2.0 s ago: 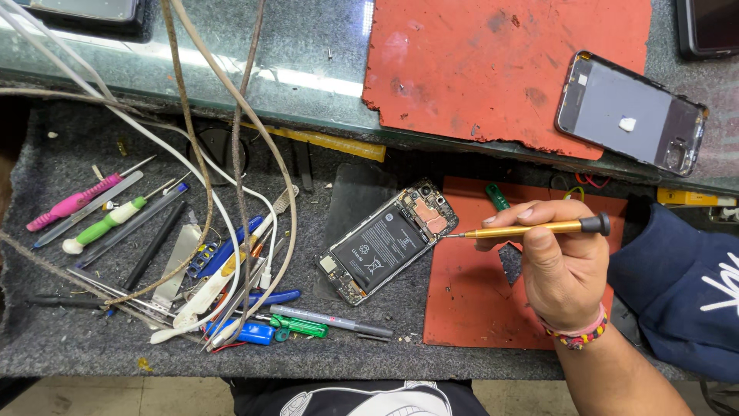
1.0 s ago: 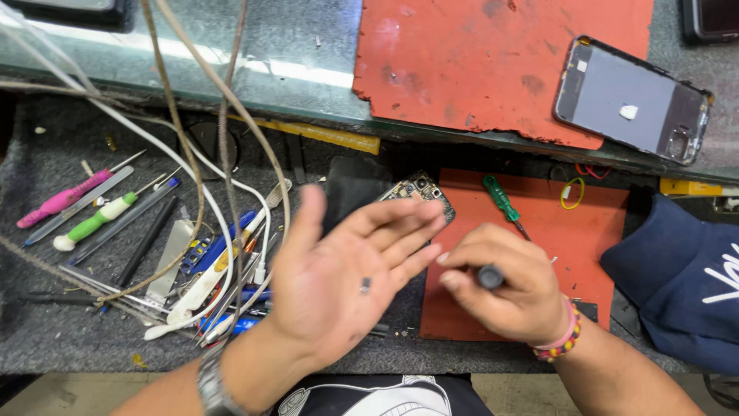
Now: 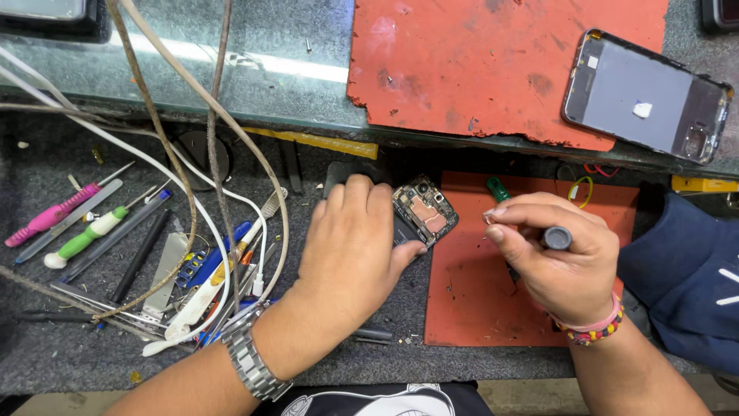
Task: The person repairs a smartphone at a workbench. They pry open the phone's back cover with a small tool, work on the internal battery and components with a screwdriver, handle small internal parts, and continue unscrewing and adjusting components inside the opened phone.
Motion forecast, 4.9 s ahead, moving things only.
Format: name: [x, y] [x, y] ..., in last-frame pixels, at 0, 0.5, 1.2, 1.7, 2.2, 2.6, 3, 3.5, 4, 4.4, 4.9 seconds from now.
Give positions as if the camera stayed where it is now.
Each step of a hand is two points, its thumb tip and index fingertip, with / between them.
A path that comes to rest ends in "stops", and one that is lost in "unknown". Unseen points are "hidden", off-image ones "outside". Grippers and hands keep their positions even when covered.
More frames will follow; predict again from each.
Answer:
opened smartphone with exposed battery: [413, 220] [410, 256] [410, 260] [414, 259] [426, 254] [434, 260] [433, 260] [421, 268] [419, 274] [409, 303] [432, 161]
gold screwdriver with black cap: [554, 239] [526, 239] [506, 234] [511, 221] [516, 230] [524, 235] [524, 234] [521, 241] [526, 242] [547, 234] [543, 238]
tiny phone component: [490, 217] [459, 223] [457, 220] hidden hidden hidden hidden hidden hidden hidden hidden
left hand: [413, 251]/[384, 198] [425, 259]/[420, 197] [430, 265]/[441, 236] [431, 270]/[449, 242] [434, 274]/[454, 251] [436, 283]/[461, 250] [436, 284]/[459, 254] [434, 283]/[447, 265] [439, 290]/[459, 265] [443, 258]/[465, 261] [440, 261]/[461, 222]
right hand: [496, 229]/[501, 217] [478, 235]/[479, 220] [468, 235]/[464, 217] [467, 236]/[465, 221] [469, 253]/[466, 227] [476, 263]/[477, 242] [477, 263]/[477, 242] [479, 253]/[471, 241] [484, 252]/[471, 244] [509, 245]/[488, 238] [538, 207]/[527, 200]

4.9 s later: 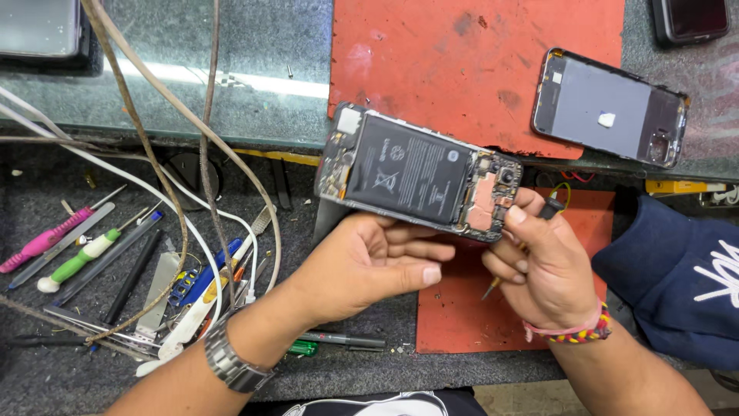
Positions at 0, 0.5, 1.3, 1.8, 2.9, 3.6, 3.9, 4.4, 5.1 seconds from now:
opened smartphone with exposed battery: [416, 173] [393, 235] [414, 237] [414, 237] [417, 235] [412, 245] [410, 241] stops
gold screwdriver with black cap: [525, 243] [512, 231] [527, 222] [521, 281] [507, 282] [490, 280] [492, 266] [497, 268] [486, 274]
left hand: [425, 269]/[445, 230] [448, 415]/[454, 384] [406, 285]/[423, 248] [418, 259]/[425, 245] [424, 252]/[422, 239] [404, 238]/[419, 222] [406, 240]/[418, 225] [411, 248]/[419, 214] [413, 254]/[419, 199]
right hand: [518, 214]/[508, 207] [484, 229]/[479, 221] [563, 187]/[505, 214] [485, 277]/[506, 275] [459, 273]/[483, 277] [456, 287]/[473, 284] [463, 274]/[470, 268] [466, 271]/[480, 270] [451, 268]/[473, 271]

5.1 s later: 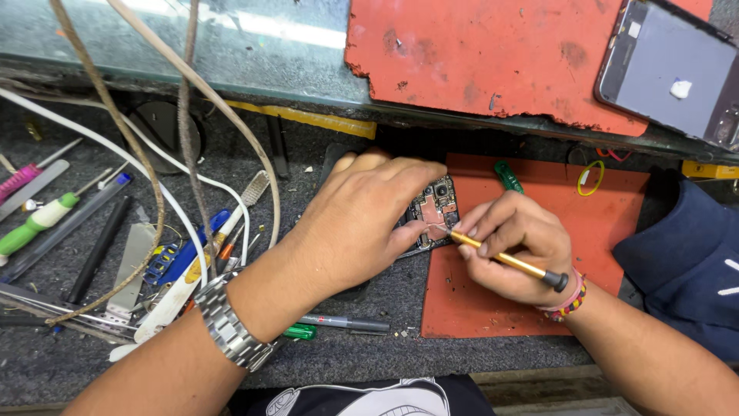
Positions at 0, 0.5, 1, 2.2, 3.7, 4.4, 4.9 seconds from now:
gold screwdriver with black cap: [501, 257] [493, 263] [560, 251] [535, 236] stops
left hand: [427, 234]/[438, 172] [415, 238]/[436, 189] [414, 235]/[437, 182] [415, 230]/[434, 187] [413, 229]/[433, 186] [413, 230]/[433, 187] [415, 231]/[437, 182]
right hand: [464, 249]/[489, 254] [455, 253]/[478, 258] [531, 231]/[542, 257] [468, 327]/[451, 305] unknown

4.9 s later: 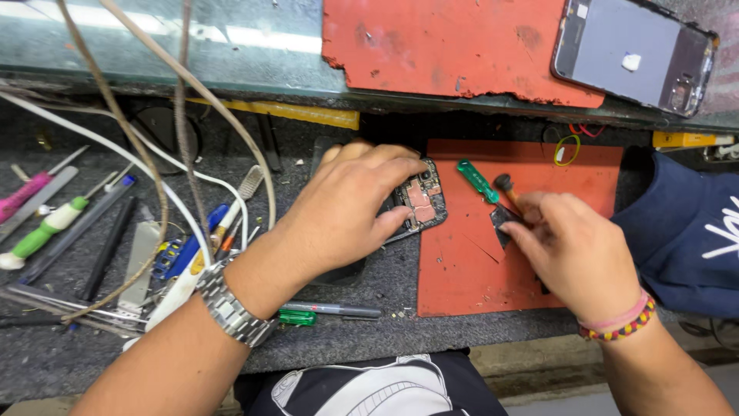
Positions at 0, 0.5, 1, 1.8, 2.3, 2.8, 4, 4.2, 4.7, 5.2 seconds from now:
green-handled screwdriver: [484, 188] [559, 237] [495, 259] [487, 261] [484, 263] [481, 265] [485, 257] stops
left hand: [404, 216]/[421, 167] [403, 217]/[421, 170] [410, 229]/[425, 172] [411, 230]/[425, 172] [414, 229]/[428, 171] [410, 230]/[428, 168] stops
right hand: [505, 232]/[519, 205] [484, 240]/[496, 236] [448, 244]/[467, 245] [442, 242]/[460, 247] [439, 242]/[461, 247] [437, 239]/[454, 242] [445, 240]/[473, 249] [442, 240]/[470, 249] [439, 238]/[462, 245] [441, 240]/[467, 249]

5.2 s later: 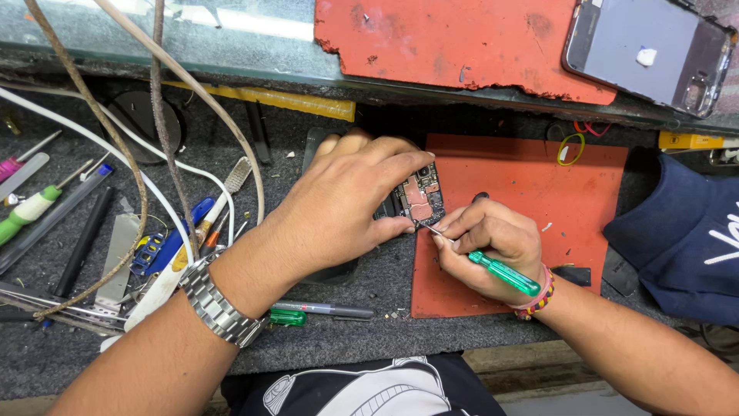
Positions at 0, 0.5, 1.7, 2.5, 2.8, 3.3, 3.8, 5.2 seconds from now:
green-handled screwdriver: [485, 262] [482, 260] [477, 260] [474, 259] [479, 255] [490, 244] [492, 234] [476, 228]
right hand: [438, 239]/[464, 249] [437, 238]/[460, 245] [431, 238]/[455, 243] [430, 235]/[453, 242] [435, 234]/[457, 237] [445, 227]/[468, 235] [449, 220]/[474, 228] [439, 216]/[457, 219]

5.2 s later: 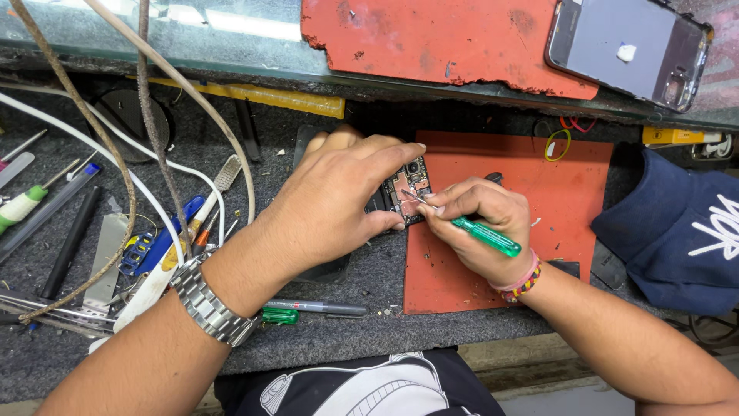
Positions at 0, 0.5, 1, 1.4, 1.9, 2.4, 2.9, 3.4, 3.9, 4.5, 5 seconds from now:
green-handled screwdriver: [466, 224] [477, 231] [470, 230] [485, 226] [474, 229] [463, 226] [477, 226] [469, 227] [470, 222] [501, 214] [491, 222]
left hand: [399, 230]/[418, 147] [398, 227]/[417, 145] [398, 229]/[419, 146] [397, 227]/[416, 144] [398, 229]/[416, 146] [398, 228]/[419, 145] [398, 229]/[417, 144] [397, 227]/[416, 144] [397, 228]/[416, 145] [402, 240]/[420, 119] [398, 244]/[416, 154]
right hand: [430, 213]/[447, 215] [431, 212]/[456, 220] [426, 212]/[446, 216] [440, 206]/[461, 210] [432, 213]/[457, 221] [427, 212]/[445, 216] [440, 208]/[462, 215] [430, 210]/[454, 219] [433, 207]/[455, 213] [453, 200]/[476, 199] [444, 207]/[470, 212]

